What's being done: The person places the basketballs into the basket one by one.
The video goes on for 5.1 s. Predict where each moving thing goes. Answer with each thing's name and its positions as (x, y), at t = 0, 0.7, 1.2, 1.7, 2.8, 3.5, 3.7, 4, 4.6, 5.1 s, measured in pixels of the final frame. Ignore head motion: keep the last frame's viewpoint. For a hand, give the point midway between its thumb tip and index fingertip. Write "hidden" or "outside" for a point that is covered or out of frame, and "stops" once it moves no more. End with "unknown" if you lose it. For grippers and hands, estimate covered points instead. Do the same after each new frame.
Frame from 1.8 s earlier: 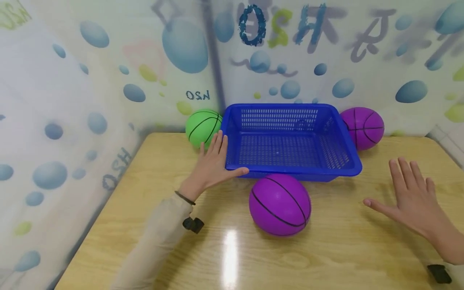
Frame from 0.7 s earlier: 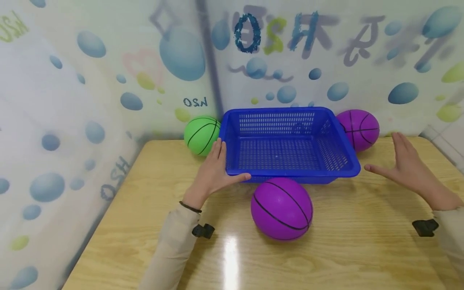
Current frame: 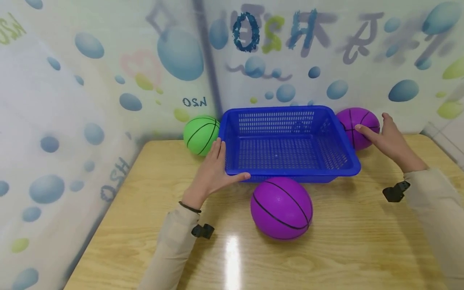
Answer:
purple basketball: (358, 129) (357, 129) (358, 128) (376, 118) (333, 123) (311, 148) stops
right hand: (370, 118) (362, 120) (362, 121) (384, 110) (341, 116) (312, 142) (309, 144) (314, 140) (290, 188) (278, 214)

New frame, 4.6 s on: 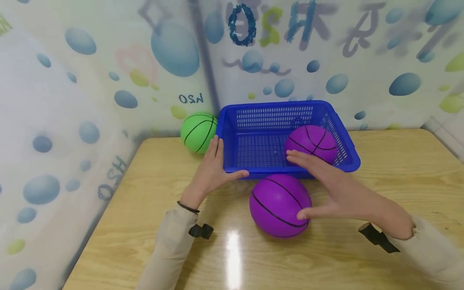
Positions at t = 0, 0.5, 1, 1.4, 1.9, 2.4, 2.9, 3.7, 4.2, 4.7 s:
purple basketball: (281, 205) (281, 205) (280, 208) (280, 209) (281, 210) (288, 187) (280, 146) (260, 139) (257, 149) (258, 149)
right hand: (289, 186) (277, 213) (278, 218) (278, 218) (278, 218) (289, 194) (283, 147) (257, 135) (250, 143) (258, 141)

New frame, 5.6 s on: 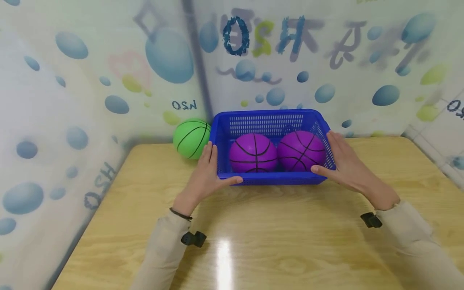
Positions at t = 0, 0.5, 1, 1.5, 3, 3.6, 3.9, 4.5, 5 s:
green basketball: (193, 139) (193, 139) (193, 139) (193, 139) (194, 137) (193, 136) (193, 135) (189, 135) (173, 102)
left hand: (224, 162) (224, 161) (224, 161) (219, 159) (190, 132) (190, 137) (189, 137) (182, 134) (165, 103)

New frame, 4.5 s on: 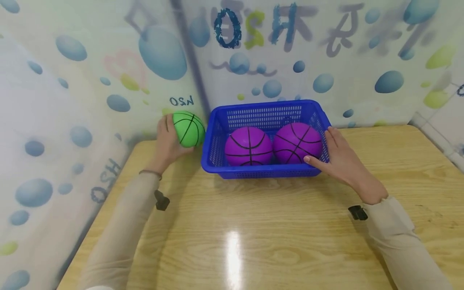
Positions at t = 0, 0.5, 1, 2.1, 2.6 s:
green basketball: (186, 130) (166, 98) (200, 87) (268, 98) (269, 108)
left hand: (178, 130) (158, 100) (190, 88) (262, 92) (264, 101)

